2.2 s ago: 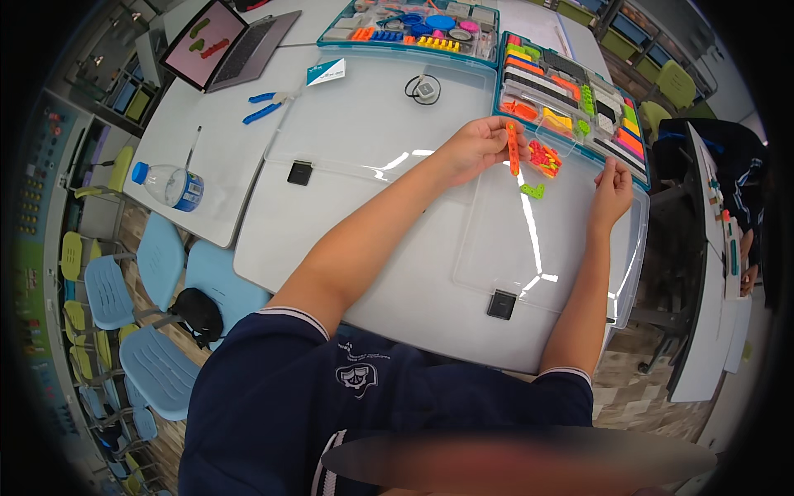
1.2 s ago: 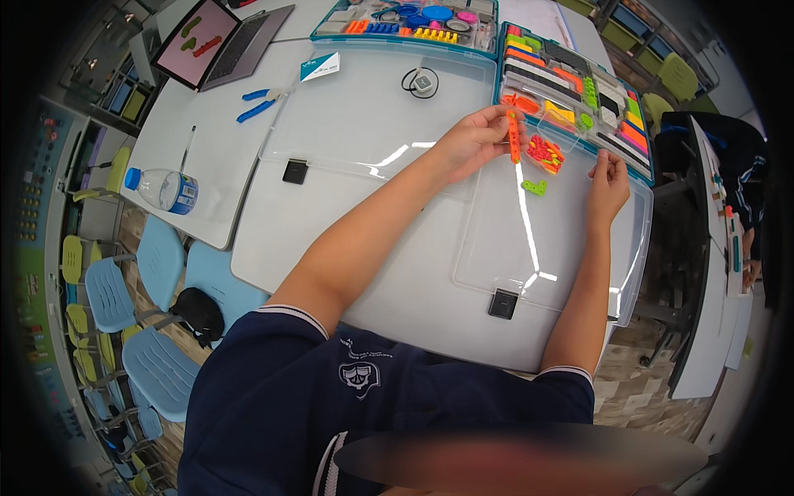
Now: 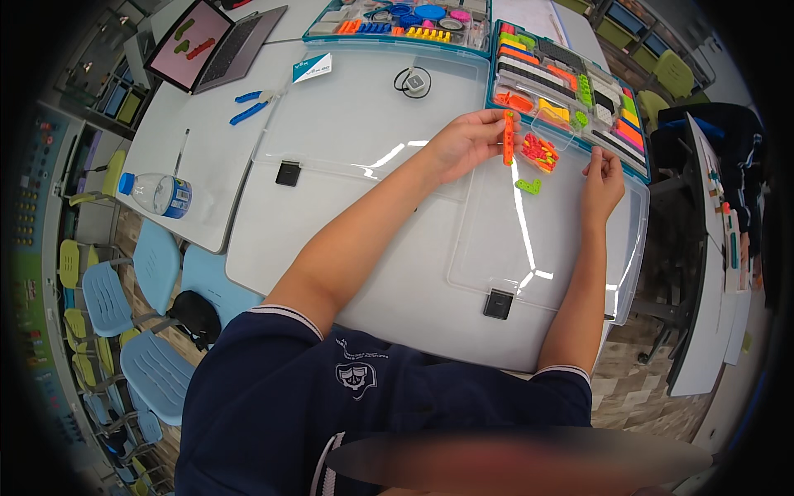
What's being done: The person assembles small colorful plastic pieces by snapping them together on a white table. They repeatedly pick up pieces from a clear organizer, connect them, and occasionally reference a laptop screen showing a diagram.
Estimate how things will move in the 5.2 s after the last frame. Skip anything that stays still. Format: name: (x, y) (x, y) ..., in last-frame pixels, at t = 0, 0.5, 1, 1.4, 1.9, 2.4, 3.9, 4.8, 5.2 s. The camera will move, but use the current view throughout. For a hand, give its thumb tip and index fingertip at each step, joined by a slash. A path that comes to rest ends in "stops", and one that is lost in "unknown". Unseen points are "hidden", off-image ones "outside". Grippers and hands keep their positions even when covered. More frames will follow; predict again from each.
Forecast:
orange perforated beam: (509, 138) (507, 137) (508, 138) (509, 138) (505, 138) (504, 133) (520, 141) (532, 146) (534, 143)
lime green L-shaped piece: (528, 187) (528, 187) (528, 187) (528, 187) (528, 187) (528, 187) (553, 133) (550, 160) (546, 152)
left hand: (503, 122)/(515, 117) (500, 118)/(513, 117) (503, 120)/(515, 119) (503, 121)/(515, 119) (499, 120)/(510, 116) (499, 115)/(513, 113) (515, 128)/(523, 122) (522, 134)/(524, 123) (525, 143)/(526, 128)
right hand: (596, 148)/(593, 153) (596, 148)/(593, 154) (596, 148)/(592, 154) (596, 147)/(593, 153) (593, 147)/(591, 151) (640, 131)/(639, 131) (553, 138)/(555, 112) (556, 164)/(553, 153) (555, 158)/(552, 153)

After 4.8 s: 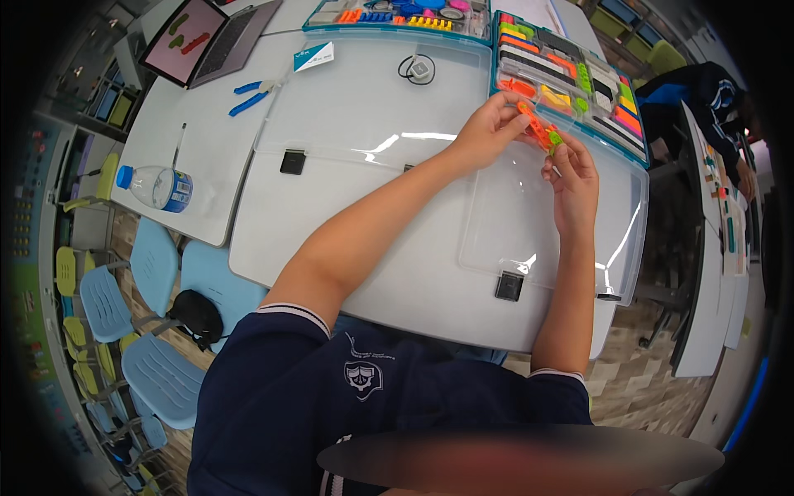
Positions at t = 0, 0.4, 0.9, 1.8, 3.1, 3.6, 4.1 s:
orange perforated beam: (536, 126) (537, 124) (541, 128) (544, 123) (560, 128) stops
left hand: (527, 115)/(528, 105) (530, 124)/(530, 109) (529, 117)/(538, 111) (532, 117)/(537, 108) (536, 126)/(548, 121) (538, 128)/(547, 121) (539, 139)/(546, 119)
right hand: (560, 144)/(556, 134) (559, 138)/(555, 134) (563, 139)/(560, 128) (562, 140)/(561, 129) (556, 140)/(577, 128) (554, 140)/(570, 122) (550, 138)/(569, 122)

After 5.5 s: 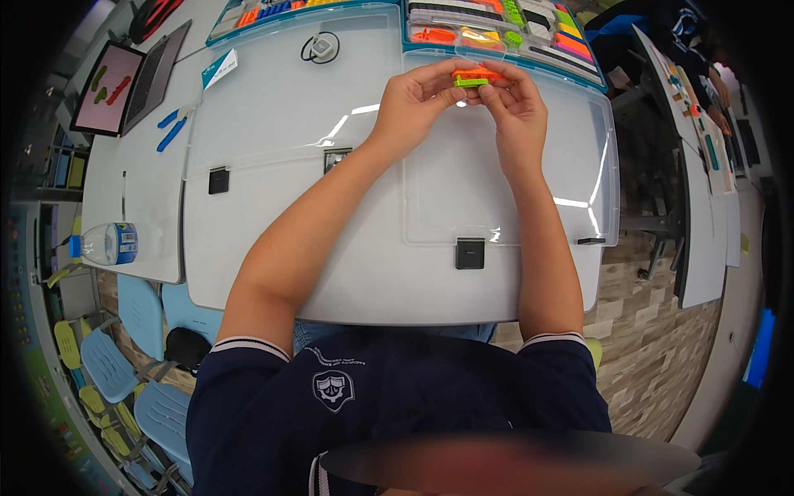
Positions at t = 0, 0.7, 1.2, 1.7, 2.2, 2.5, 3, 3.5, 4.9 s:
lime green L-shaped piece: (470, 83) (471, 82) (467, 85) (467, 83) (464, 83) (464, 80) (446, 68) (445, 70) (450, 82)
left hand: (461, 91)/(472, 64) (462, 86)/(470, 66) (460, 84)/(468, 65) (457, 84)/(468, 65) (454, 83)/(469, 62) (457, 78)/(458, 62) (441, 63)/(443, 54) (441, 66)/(441, 57) (448, 77)/(444, 62)
right hand: (482, 85)/(485, 64) (480, 86)/(484, 66) (477, 89)/(483, 70) (476, 91)/(481, 71) (478, 88)/(485, 69) (483, 83)/(486, 67) (474, 84)/(473, 64) (468, 88)/(466, 65) (472, 90)/(470, 76)

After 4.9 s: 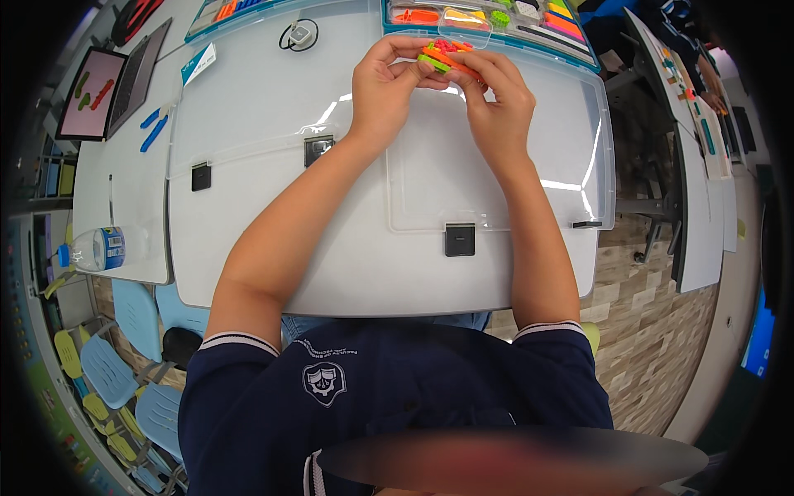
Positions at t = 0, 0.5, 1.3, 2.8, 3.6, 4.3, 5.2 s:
orange perforated beam: (450, 62) (451, 61) (452, 60) (459, 58) (461, 74) (463, 107) (471, 117)
lime green L-shaped piece: (434, 63) (437, 65) (437, 62) (442, 60) (448, 82) (442, 109) (455, 120)
left hand: (432, 57)/(428, 43) (433, 61)/(426, 48) (433, 62)/(432, 42) (433, 58)/(430, 46) (462, 91)/(453, 75) (455, 115)/(443, 109) (461, 124)/(451, 116)
right hand: (457, 71)/(455, 56) (458, 68)/(460, 53) (456, 72)/(457, 53) (462, 65)/(460, 44) (481, 63)/(477, 49) outside outside

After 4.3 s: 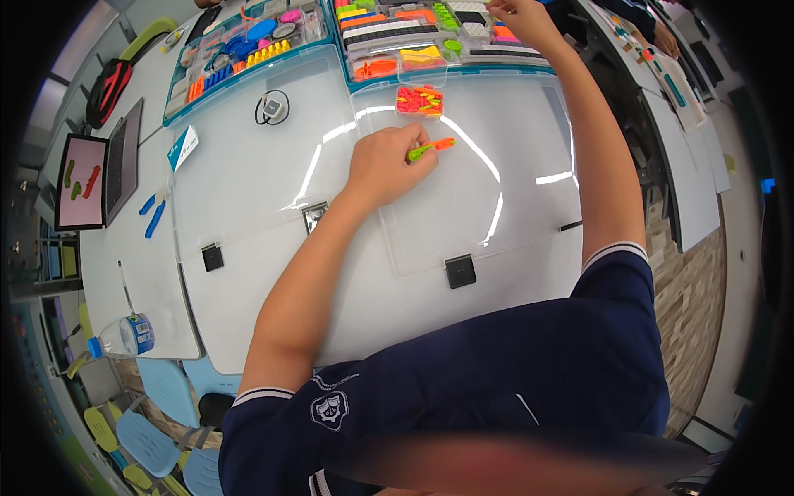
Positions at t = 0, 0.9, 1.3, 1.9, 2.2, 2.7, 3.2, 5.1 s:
orange perforated beam: (437, 146) (446, 153) (446, 153) (445, 152) (444, 145) (435, 118) (429, 108) (429, 114)
lime green L-shaped piece: (418, 153) (432, 160) (432, 160) (431, 159) (430, 150) (420, 133) (417, 120) (415, 127)
lime green L-shaped piece: hidden hidden hidden hidden (392, 17) (474, 92) (465, 103) (442, 117)
left hand: (431, 156)/(419, 151) (438, 163)/(428, 157) (437, 163)/(426, 158) (438, 161)/(427, 156) (437, 155)/(427, 152) (434, 131)/(424, 123) (428, 123)/(418, 115) (428, 123)/(421, 122)
right hand: (490, 9)/(493, 8) outside (368, 1)/outside outside (395, 22)/(407, 20) (466, 103)/(471, 84) (459, 108)/(467, 88) (442, 120)/(440, 97)

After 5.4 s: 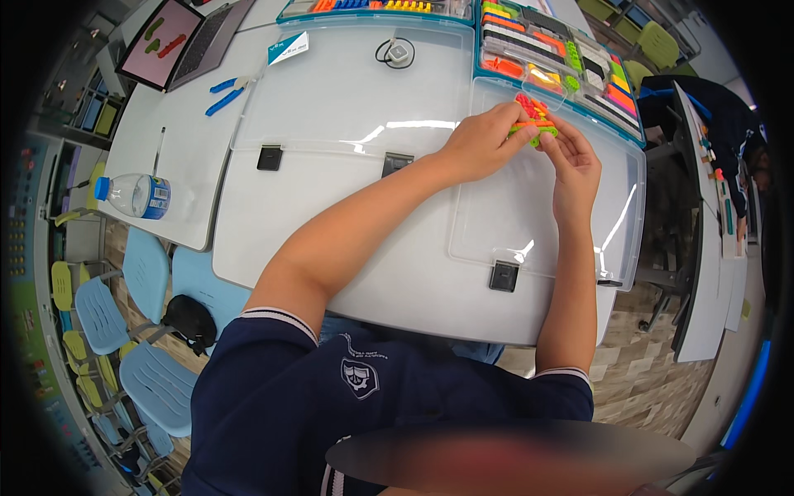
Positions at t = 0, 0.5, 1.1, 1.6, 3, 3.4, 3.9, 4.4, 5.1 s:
orange perforated beam: (535, 124) (536, 123) (532, 124) (531, 126) (539, 126) (535, 120) (529, 115) (533, 130) (267, 156)
lime green L-shaped piece: (517, 129) (522, 128) (516, 129) (513, 131) (520, 130) (518, 122) (513, 114) (515, 125) (254, 149)
left hand: (533, 131)/(521, 128) (535, 133)/(522, 129) (530, 132)/(522, 126) (528, 132)/(521, 128) (533, 139)/(528, 121) (525, 128)/(525, 102) (512, 117)/(514, 101) (511, 124)/(518, 113) (269, 17)/(272, 8)
right hand: (544, 134)/(548, 116) (544, 136)/(550, 117) (544, 136)/(548, 119) (544, 134)/(545, 122) (554, 132)/(551, 118) (560, 130)/(558, 115) (547, 132)/(549, 112) (527, 135)/(530, 120) (263, 156)/(263, 144)

